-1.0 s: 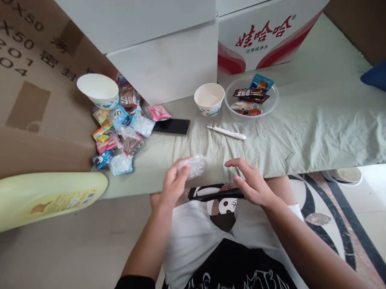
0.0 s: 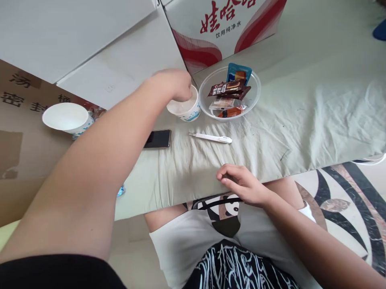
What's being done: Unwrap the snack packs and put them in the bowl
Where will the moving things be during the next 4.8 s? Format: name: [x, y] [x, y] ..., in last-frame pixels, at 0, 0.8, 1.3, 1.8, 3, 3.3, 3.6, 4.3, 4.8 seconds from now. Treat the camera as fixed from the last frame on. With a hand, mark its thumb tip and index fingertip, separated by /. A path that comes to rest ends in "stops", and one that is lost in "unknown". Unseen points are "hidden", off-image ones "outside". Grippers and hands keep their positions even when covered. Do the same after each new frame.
white utility knife: [211, 138] [211, 138] [204, 139] [218, 175] [204, 187] [193, 193] [187, 200] [170, 200] [174, 199]
red and brown snack packs: [114, 170] [119, 171] [134, 187] [184, 180] [192, 177] [188, 176] [189, 175] [187, 173] [190, 175]
left hand: [184, 89]/[179, 97] [127, 176]/[118, 160] [137, 195]/[141, 184] [175, 180]/[182, 166] [193, 172]/[193, 177] [189, 174]/[182, 163] [183, 173]/[181, 171] [179, 176]/[180, 169] [178, 176]/[179, 171]
right hand: [220, 180]/[218, 182] [209, 186]/[215, 190] [208, 151]/[206, 140] [217, 181]/[212, 174] [202, 185]/[197, 176] [194, 188]/[193, 181] [194, 191]/[192, 184] [192, 187]/[194, 186] [229, 182]/[234, 180]

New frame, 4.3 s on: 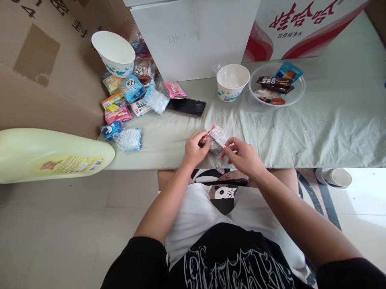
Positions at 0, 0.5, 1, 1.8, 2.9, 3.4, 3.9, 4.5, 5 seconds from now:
white utility knife: [221, 143] [235, 137] [248, 132] stops
red and brown snack packs: [217, 140] [219, 142] [217, 147] [226, 149] [222, 148] [223, 149] [267, 136] [300, 87] [300, 87]
clear plastic wrap: hidden hidden hidden [209, 140] [210, 155] [214, 148] [222, 140] [209, 143] [209, 143]
left hand: [209, 140]/[211, 135] [209, 139]/[209, 136] [221, 148]/[216, 139] [205, 137]/[205, 130] [211, 161]/[202, 175] [208, 156]/[212, 146] [218, 162]/[218, 144] [215, 158]/[217, 146] [214, 157]/[217, 145]
right hand: [224, 149]/[225, 150] [257, 153]/[260, 154] [233, 152]/[222, 143] [264, 155]/[263, 152] [225, 156]/[221, 141] [227, 156]/[230, 148] [260, 144]/[261, 138] [306, 73]/[304, 89] [314, 81]/[303, 87]

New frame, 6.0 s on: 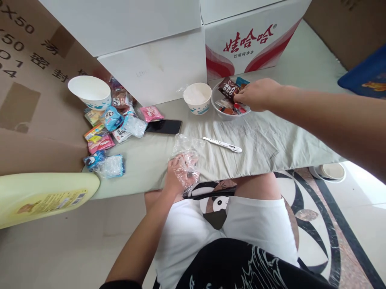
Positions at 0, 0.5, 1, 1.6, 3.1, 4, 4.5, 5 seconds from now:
red and brown snack packs: [240, 105] [228, 91] [228, 105] [232, 107] stops
clear plastic wrap: [187, 159] [188, 159] [188, 161] [190, 160] [199, 165] [201, 164] [199, 168] [196, 172]
left hand: [196, 173]/[198, 161] [196, 173]/[198, 161] [196, 174]/[198, 161] [196, 175]/[197, 162] [176, 178]/[174, 180] [167, 175]/[173, 174] [170, 182]/[174, 189] [167, 190]/[170, 198]
right hand: [241, 100]/[241, 104] [220, 88]/[228, 78] [221, 99]/[229, 102] [224, 99]/[228, 98] [219, 176]/[218, 159] [241, 161]/[242, 163] [231, 171]/[234, 174] [225, 166]/[226, 158]

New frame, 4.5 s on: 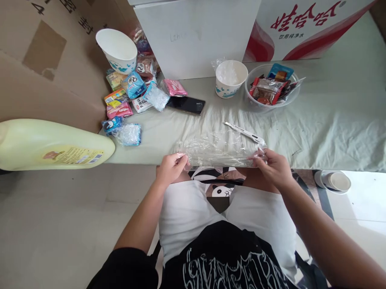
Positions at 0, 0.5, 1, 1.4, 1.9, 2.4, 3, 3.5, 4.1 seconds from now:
clear plastic wrap: [218, 149] [213, 152] [215, 157] [226, 147] [222, 151] [220, 154] [210, 161] [225, 160] [227, 160]
left hand: [188, 156]/[189, 165] [182, 165]/[183, 173] [188, 176]/[187, 181] [199, 160]/[203, 167] [196, 165]/[196, 173] [196, 172]/[190, 177] [218, 196]/[209, 194] [223, 186]/[220, 186] [215, 151]/[225, 142]
right hand: [252, 157]/[253, 161] [244, 151]/[245, 145] [245, 153]/[244, 148] [269, 145]/[270, 142] [257, 145]/[257, 143] [257, 146]/[260, 141] [225, 173]/[213, 173] [235, 161]/[231, 164] [235, 154]/[233, 159]

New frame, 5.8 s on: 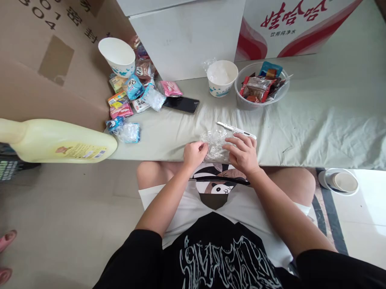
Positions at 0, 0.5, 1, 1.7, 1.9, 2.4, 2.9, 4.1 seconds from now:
white utility knife: [236, 131] [236, 131] [236, 131] [236, 131] [236, 131] [236, 131] [236, 131] [227, 125]
clear plastic wrap: [217, 145] [212, 144] [215, 144] [207, 134] [208, 134] [211, 135] [217, 127] [216, 77]
left hand: [206, 144]/[204, 154] [200, 145]/[197, 139] [214, 160]/[208, 145] [198, 123]/[194, 126] [197, 125]/[193, 128] [201, 128]/[193, 130] [221, 132]/[219, 120] [154, 83]/[154, 84]
right hand: [229, 150]/[221, 150] [229, 148]/[223, 142] [220, 152]/[220, 156] [209, 131]/[212, 132] [210, 126]/[213, 128] [217, 122]/[218, 135] [215, 131]/[221, 132] [229, 121]/[228, 124]

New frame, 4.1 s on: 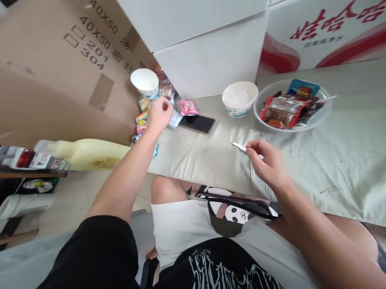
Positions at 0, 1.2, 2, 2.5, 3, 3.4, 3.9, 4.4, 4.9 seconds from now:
white utility knife: [246, 150] [252, 140] [242, 143] [240, 142] [250, 140] [240, 140] [229, 139] [236, 142] [249, 138]
blue and white wrapped snack pack: [174, 119] [215, 141] [204, 140] [224, 143] [222, 137] [224, 135] [228, 137] [218, 130] [225, 142]
left hand: [173, 105]/[173, 106] [208, 131]/[215, 132] [192, 123]/[208, 127] [204, 126]/[223, 135] [217, 139]/[213, 121] [219, 140]/[214, 125] [223, 147]/[220, 129] [210, 131]/[205, 118] [224, 153]/[218, 134]
right hand: [247, 150]/[246, 151] [247, 142]/[245, 142] [242, 139]/[238, 142] [228, 152]/[235, 139] [247, 142]/[245, 138] [241, 141]/[243, 139] [232, 142]/[230, 142] [241, 146]/[242, 146] [244, 146]/[240, 143]

